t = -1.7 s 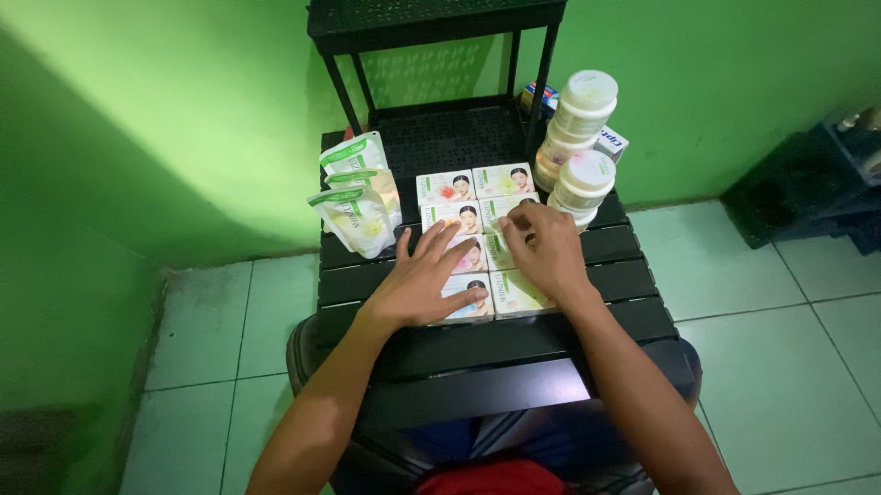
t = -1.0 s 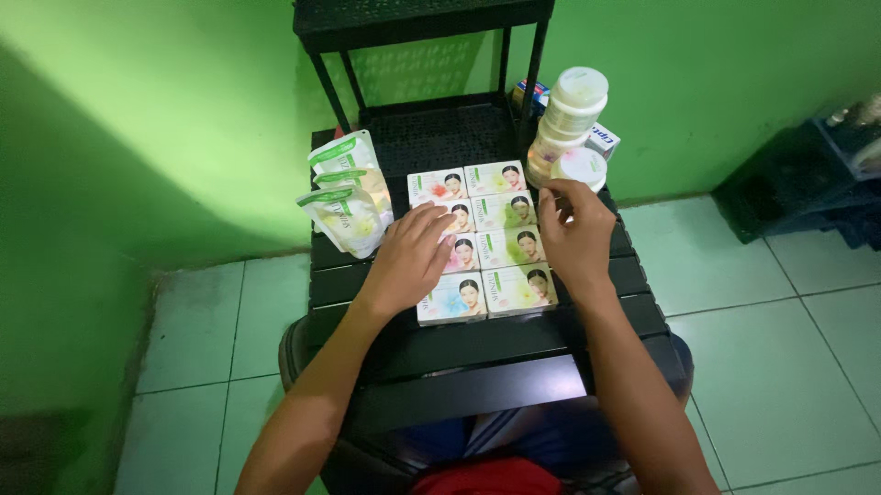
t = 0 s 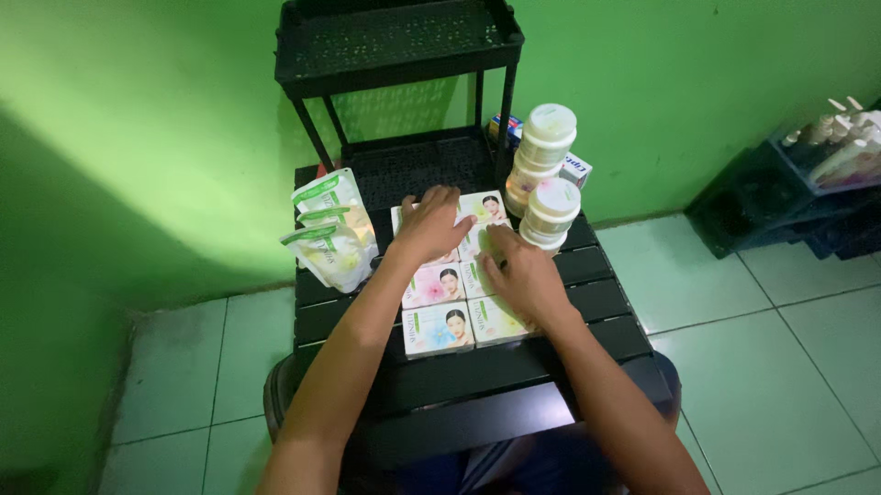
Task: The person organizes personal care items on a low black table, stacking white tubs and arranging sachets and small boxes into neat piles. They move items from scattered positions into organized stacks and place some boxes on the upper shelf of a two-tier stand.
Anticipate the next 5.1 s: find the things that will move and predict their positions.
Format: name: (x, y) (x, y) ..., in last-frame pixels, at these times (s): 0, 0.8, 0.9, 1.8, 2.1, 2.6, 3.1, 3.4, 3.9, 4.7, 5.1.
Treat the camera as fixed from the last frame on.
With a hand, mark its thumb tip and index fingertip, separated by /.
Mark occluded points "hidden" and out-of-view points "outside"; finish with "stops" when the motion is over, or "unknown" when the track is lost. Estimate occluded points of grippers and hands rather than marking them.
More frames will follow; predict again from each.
white and green soap box stack: (482, 208) (479, 202) (476, 199) (464, 223) (469, 222) (474, 231) (466, 131) outside outside outside outside
left hand: (471, 220)/(454, 190) (474, 221)/(455, 192) (472, 218)/(456, 188) (445, 217)/(439, 199) (457, 258)/(434, 194) (448, 265)/(438, 201) (445, 184)/(409, 106) (409, 19)/outside (442, 20)/outside (450, 8)/outside outside
right hand: (484, 257)/(489, 231) (475, 256)/(485, 231) (475, 255)/(484, 233) (473, 248)/(503, 194) (481, 242)/(501, 199) (463, 244)/(499, 199) (504, 125)/(503, 111) outside outside outside outside

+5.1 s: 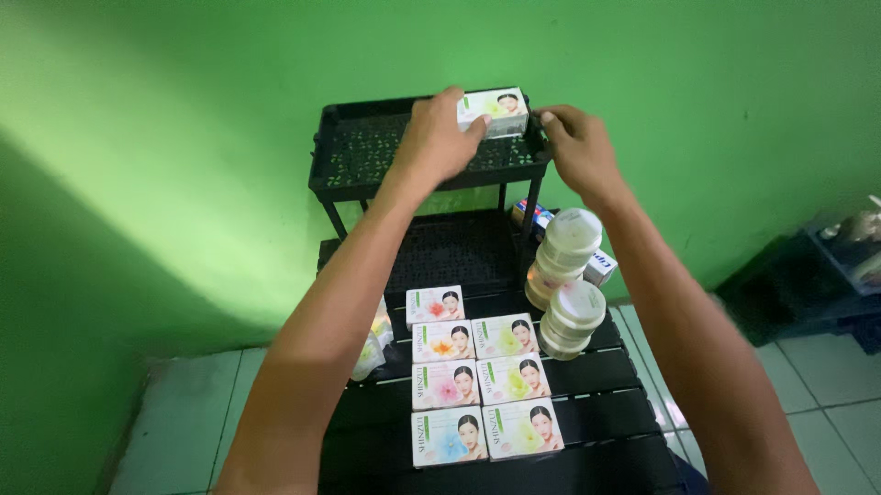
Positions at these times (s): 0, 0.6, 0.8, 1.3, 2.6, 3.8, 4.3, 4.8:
white and green soap box stack: (504, 336) (504, 336) (504, 336) (504, 336) (493, 189) (490, 150) (496, 151) (497, 148)
left hand: (485, 119)/(467, 102) (488, 348)/(479, 311) (489, 368)/(480, 329) (501, 370)/(485, 332) (480, 208)/(465, 169) (466, 182)/(457, 142) (478, 175)/(460, 160) (485, 171)/(463, 149)
right hand: (544, 116)/(536, 110) (538, 326)/(545, 301) (531, 364)/(539, 340) (518, 391)/(544, 361) (517, 232)/(537, 170) (513, 175)/(524, 127) (525, 190)/(543, 135) (520, 181)/(547, 128)

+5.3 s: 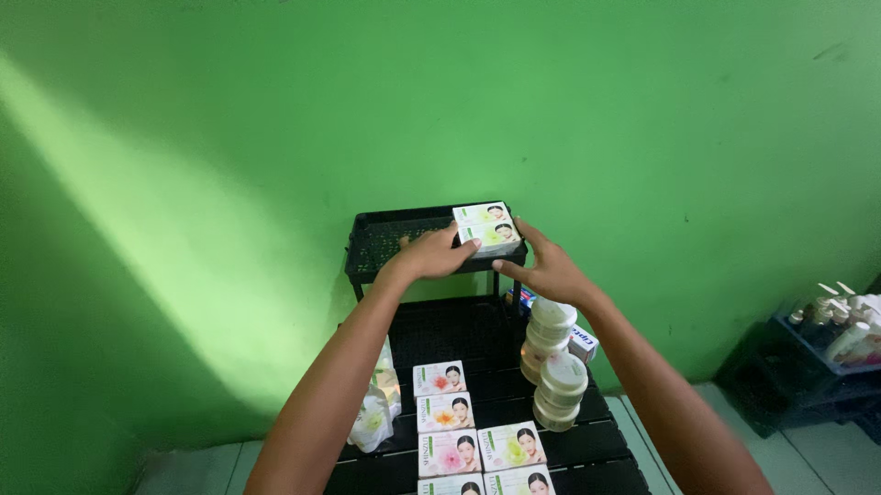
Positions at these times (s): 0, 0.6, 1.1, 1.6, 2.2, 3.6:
white and green soap box stack: (511, 445) (511, 445) (511, 445) (511, 445) (511, 445) (501, 413)
left hand: (478, 244)/(460, 220) (489, 303)/(448, 242) (504, 415)/(473, 345) (499, 472)/(483, 416) (498, 476)/(479, 432) (488, 449)/(466, 388)
right hand: (495, 267)/(520, 219) (510, 320)/(536, 253) (523, 408)/(543, 340) (520, 483)/(531, 416) (515, 494)/(533, 431) (528, 416)/(528, 401)

